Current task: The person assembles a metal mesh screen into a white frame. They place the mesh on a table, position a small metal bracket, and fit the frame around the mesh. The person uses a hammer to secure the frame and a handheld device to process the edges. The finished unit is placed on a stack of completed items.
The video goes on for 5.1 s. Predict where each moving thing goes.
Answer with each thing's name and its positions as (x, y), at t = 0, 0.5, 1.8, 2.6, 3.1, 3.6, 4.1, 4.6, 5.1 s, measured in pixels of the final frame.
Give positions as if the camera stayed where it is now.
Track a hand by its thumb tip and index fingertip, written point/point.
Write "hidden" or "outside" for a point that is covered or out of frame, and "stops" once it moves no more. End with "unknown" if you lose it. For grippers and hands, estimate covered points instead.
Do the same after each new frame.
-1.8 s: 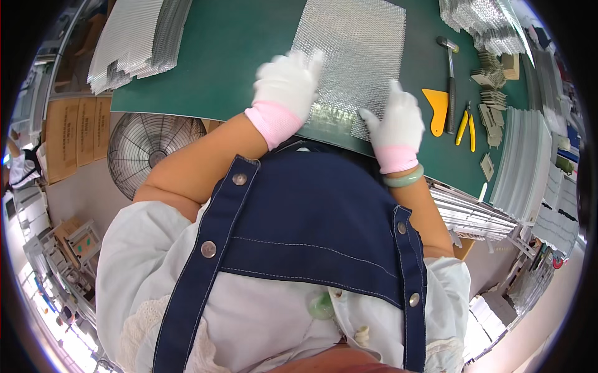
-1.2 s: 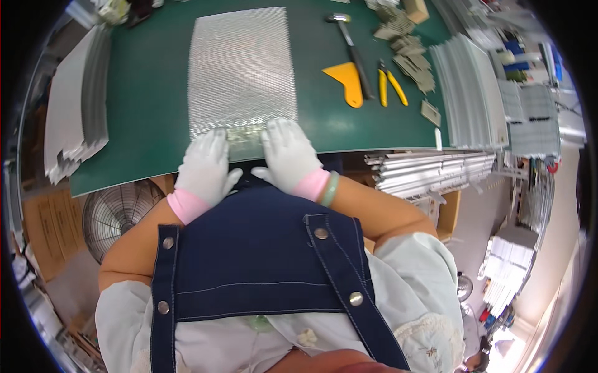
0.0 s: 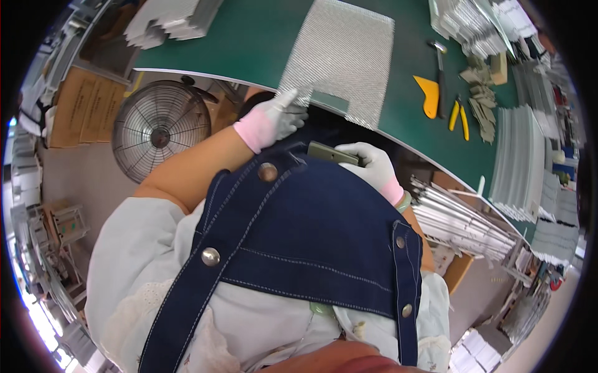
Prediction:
silver metal mesh sheet: (341, 58) (335, 57) (340, 56) (343, 56) (344, 76) (345, 67) (348, 66) (348, 57) (361, 58)
small gray-green bracket: (333, 155) (323, 119) (328, 111) (333, 107) (339, 126) (341, 115) (342, 120) (328, 100) (353, 96)
left hand: (295, 96)/(303, 111) (302, 96)/(311, 99) (310, 104)/(293, 118) (336, 90)/(355, 71) (340, 108)/(358, 87) (343, 97)/(360, 76) (324, 35)/(309, 34) (329, 59)/(332, 33) (335, 59)/(346, 31)
right hand: (337, 169)/(337, 152) (338, 119)/(329, 115) (349, 137)/(334, 150) (339, 111)/(324, 112) (341, 127)/(330, 131) (345, 110)/(337, 112) (372, 90)/(394, 77) (391, 88)/(410, 77) (421, 200)/(418, 209)

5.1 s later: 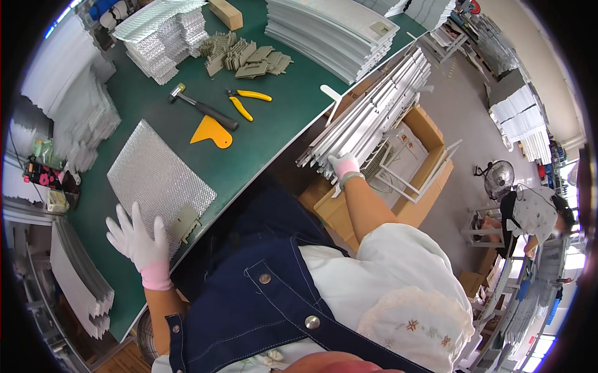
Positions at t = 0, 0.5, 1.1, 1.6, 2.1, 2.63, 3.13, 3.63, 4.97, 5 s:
silver metal mesh sheet: (161, 183) (161, 183) (161, 183) (161, 183) (161, 183) (161, 183) (161, 183) (164, 208) (182, 219) (182, 219)
small gray-green bracket: (184, 223) (184, 223) (184, 223) (184, 223) (184, 223) (184, 223) (184, 223) (196, 258) (207, 253) (207, 253)
white bendable frame strip: hidden (302, 150) (271, 223) (186, 138) (189, 171) (205, 171) (197, 174) (197, 175) (190, 181) (190, 181)
left hand: (154, 221)/(132, 204) (210, 230)/(242, 197) (120, 265)/(109, 241) (153, 245)/(141, 237) (186, 272)/(189, 278) (187, 275)/(193, 271) (184, 277)/(187, 269) (178, 275)/(177, 264) (181, 260)/(185, 250) (181, 261)/(185, 251)
right hand: (328, 157)/(338, 161) (268, 187)/(250, 201) (363, 119)/(347, 108) (205, 177)/(201, 159) (206, 205)/(217, 186) (233, 220)/(237, 201) (231, 231)/(238, 231) (226, 231)/(226, 229) (223, 205)/(221, 207) (224, 206)/(222, 207)

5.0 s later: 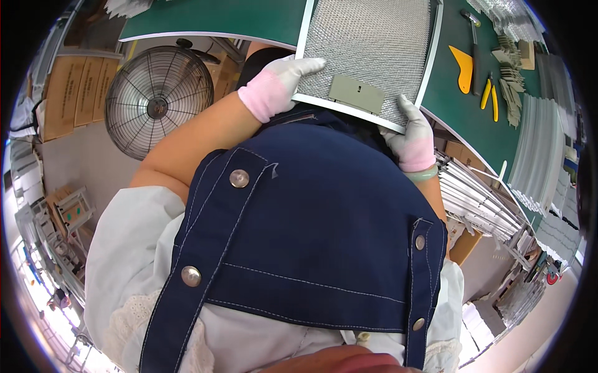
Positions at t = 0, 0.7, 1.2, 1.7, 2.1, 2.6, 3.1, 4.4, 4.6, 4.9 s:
silver metal mesh sheet: (366, 48) (374, 50) (371, 47) (371, 45) (385, 46) (395, 29) (409, 12) outside outside outside
small gray-green bracket: (357, 94) (365, 95) (361, 89) (358, 86) (373, 105) (361, 105) (352, 125) (401, 142) (391, 140) (385, 139)
white bendable frame strip: (431, 58) (435, 65) (433, 63) (432, 62) (445, 77) (462, 76) (489, 73) (534, 64) (530, 60) (549, 71)
left hand: (320, 60)/(329, 61) (326, 93)/(334, 85) (315, 92)/(329, 73) (320, 60)/(326, 64) (314, 74)/(320, 75) (335, 15)/(335, 16) outside outside outside outside
right hand: (405, 97)/(396, 93) (393, 108)/(381, 107) (384, 114)/(371, 116) (396, 113)/(385, 108) (428, 102)/(415, 101) (426, 104)/(419, 85) (436, 115)/(431, 82) (480, 126)/(475, 86) (478, 127)/(473, 85) (481, 139)/(472, 95)

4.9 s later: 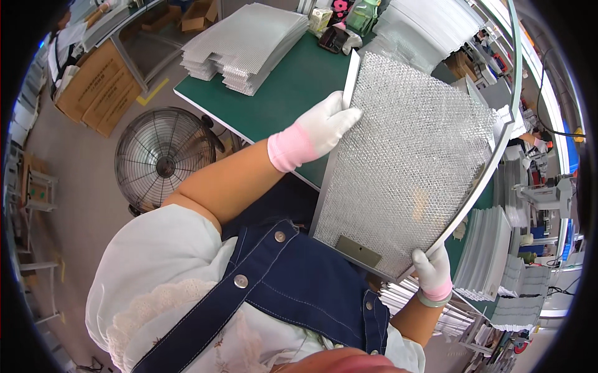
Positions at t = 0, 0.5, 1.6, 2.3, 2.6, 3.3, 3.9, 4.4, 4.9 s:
silver metal mesh sheet: (406, 160) (400, 161) (396, 163) (366, 230) (359, 229) (353, 227) (350, 220) (343, 222) (340, 223)
small gray-green bracket: (358, 252) (354, 246) (362, 254) (413, 280) (409, 279) (406, 276) (403, 273) (398, 274) hidden
white bendable frame strip: (470, 200) (465, 199) (465, 200) (426, 214) (408, 198) (392, 183) (383, 172) (368, 170) (359, 165)
left hand: (358, 114)/(362, 105) (356, 86)/(358, 83) (344, 81)/(355, 75) (407, 217)/(404, 199) (393, 192)/(386, 179) (380, 182)/(369, 167) (374, 173)/(366, 161) (352, 165)/(347, 158) (354, 170)/(342, 163)
right hand: (416, 252)/(416, 224) (406, 251)/(406, 226) (413, 257)/(412, 234) (425, 232)/(424, 223) (414, 214)/(423, 220) (392, 191)/(402, 199) (380, 178)/(390, 182) (374, 182)/(384, 188) (360, 170)/(367, 173)

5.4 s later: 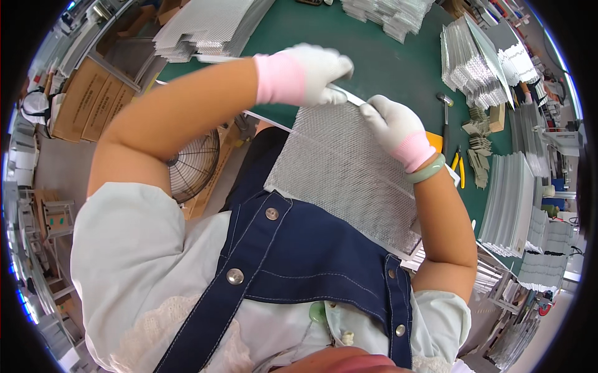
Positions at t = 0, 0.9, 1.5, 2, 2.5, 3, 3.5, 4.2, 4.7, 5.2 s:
silver metal mesh sheet: (349, 168) (346, 165) (345, 171) (364, 180) (357, 175) (360, 168) (352, 171) (350, 169) (345, 171) (345, 163)
white bendable frame strip: (354, 99) (351, 91) (352, 98) (396, 147) (388, 138) (388, 141) (364, 122) (369, 116) (381, 130) (363, 117)
yellow plastic scraper: (435, 142) (435, 142) (435, 142) (435, 142) (432, 117) (357, 127) (382, 106) (378, 109) (338, 128) (366, 104)
left hand: (341, 94)/(338, 75) (339, 108)/(340, 108) (343, 83)/(338, 67) (364, 130)/(355, 121) (361, 122)/(354, 115) (359, 117)/(351, 113) (356, 115)/(349, 114) (358, 112)/(342, 104) (349, 112)/(343, 116) (346, 111)/(340, 110)
right hand: (363, 108)/(370, 113) (360, 102)/(362, 101) (354, 106)/(361, 109) (427, 157)/(443, 161) (427, 129)/(429, 123) (348, 148)/(353, 145) (381, 136)/(383, 116) (380, 122)/(383, 111) (353, 154)/(355, 131) (380, 132)/(382, 124)

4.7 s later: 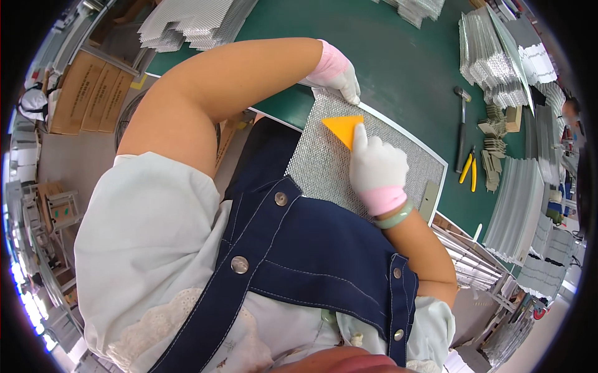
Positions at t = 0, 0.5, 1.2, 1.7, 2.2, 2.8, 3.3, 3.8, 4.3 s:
silver metal mesh sheet: (350, 168) (351, 159) (378, 164) (533, 235) (429, 184) (399, 190) (361, 158) (341, 170) (336, 173)
small gray-green bracket: (428, 200) hidden hidden hidden (309, 106) hidden hidden hidden hidden
white bendable frame strip: (392, 125) (373, 110) (419, 108) (562, 166) (475, 105) (446, 112) (391, 100) (388, 128) (386, 130)
yellow plastic scraper: (344, 130) (377, 102) (428, 111) (438, 130) (452, 166) (460, 150) (432, 177) (422, 157) (410, 150)
left hand: (357, 103)/(351, 107) (354, 102)/(347, 99) (299, 196)/(310, 172) (461, 290)/(531, 280) (406, 307)/(444, 301) (429, 149)/(438, 94) (384, 107)/(369, 96) (383, 147)/(374, 121) (380, 152)/(379, 123)
right hand: (360, 152)/(363, 127) (391, 129)/(394, 120) (426, 123)/(425, 141) unknown

